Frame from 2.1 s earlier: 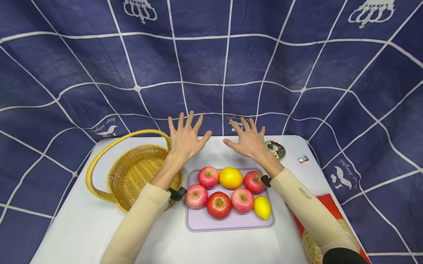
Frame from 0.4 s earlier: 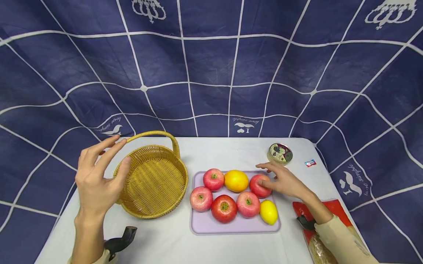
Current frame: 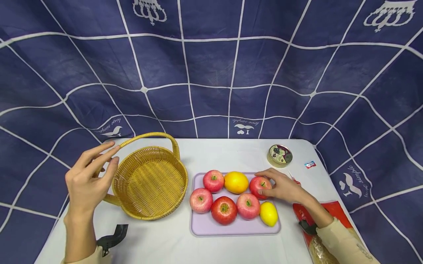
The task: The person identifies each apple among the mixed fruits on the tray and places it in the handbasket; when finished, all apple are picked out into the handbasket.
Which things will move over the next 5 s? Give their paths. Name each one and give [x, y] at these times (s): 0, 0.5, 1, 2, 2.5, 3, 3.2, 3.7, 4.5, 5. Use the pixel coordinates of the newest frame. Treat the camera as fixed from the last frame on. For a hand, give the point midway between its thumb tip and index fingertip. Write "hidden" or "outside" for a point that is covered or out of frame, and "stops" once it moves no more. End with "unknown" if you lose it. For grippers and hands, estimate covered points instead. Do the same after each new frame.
red apple: [260, 187] [260, 187] [261, 187] [261, 187] [261, 186] [262, 185] [262, 184] [260, 181] [248, 179] [239, 180]
right hand: [256, 186] [254, 188] [253, 188] [253, 188] [254, 187] [254, 185] [254, 183] [251, 181] [240, 181] [231, 181]

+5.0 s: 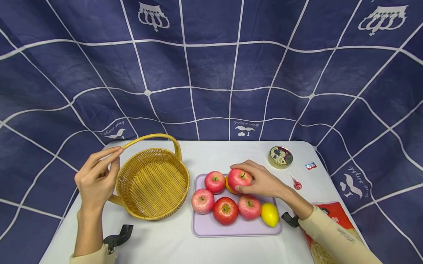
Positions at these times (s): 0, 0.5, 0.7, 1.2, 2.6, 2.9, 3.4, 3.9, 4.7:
red apple: [240, 180] [231, 180] [227, 180] [218, 180] [199, 176] [195, 176] [189, 178] [185, 179] [178, 180]
right hand: [232, 181] [222, 182] [217, 182] [209, 181] [189, 179] [184, 180] [179, 181] [175, 182] [169, 184]

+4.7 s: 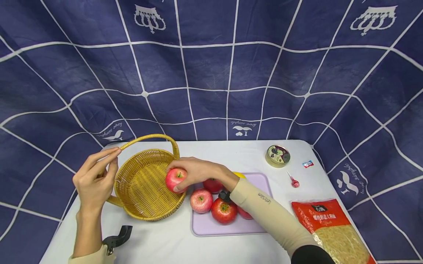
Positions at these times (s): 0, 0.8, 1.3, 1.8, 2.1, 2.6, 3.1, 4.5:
red apple: [176, 180] [172, 180] [169, 179] [166, 178] [164, 177] stops
right hand: [167, 184] [161, 184] [158, 183] [156, 181] [154, 179] stops

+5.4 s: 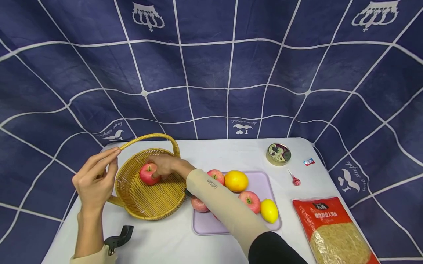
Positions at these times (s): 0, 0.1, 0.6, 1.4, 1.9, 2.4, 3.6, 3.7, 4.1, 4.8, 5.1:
right hand: [143, 173] [143, 172] [142, 170] [139, 171] [141, 169] [152, 175] [220, 194] [223, 195] [236, 201] [245, 207] [244, 208]

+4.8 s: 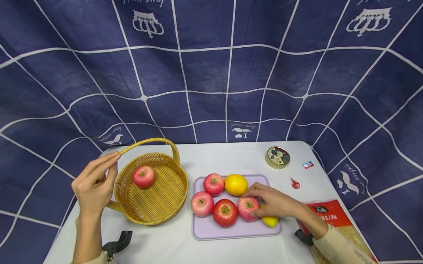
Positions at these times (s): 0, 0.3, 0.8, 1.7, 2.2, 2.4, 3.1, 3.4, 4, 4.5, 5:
pink apple: [249, 208] [248, 209] [248, 208] [248, 209] [249, 210] [249, 209] [249, 209] [249, 209] [248, 209] [244, 208] [239, 206]
right hand: [245, 210] [244, 211] [243, 212] [242, 212] [243, 212] [243, 211] [243, 211] [243, 211] [241, 210] [238, 209] [232, 206]

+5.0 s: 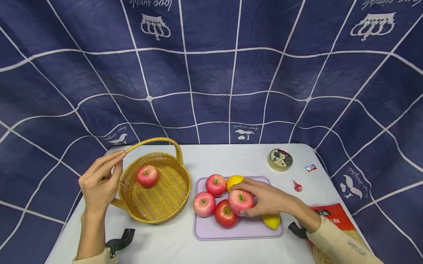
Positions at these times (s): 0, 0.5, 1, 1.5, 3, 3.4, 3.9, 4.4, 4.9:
pink apple: [241, 202] [234, 199] [227, 197] [219, 193] [203, 192] [198, 190] [188, 190] [186, 189] [182, 186]
right hand: [234, 206] [227, 203] [220, 200] [210, 198] [194, 197] [189, 194] [179, 195] [176, 194] [173, 191]

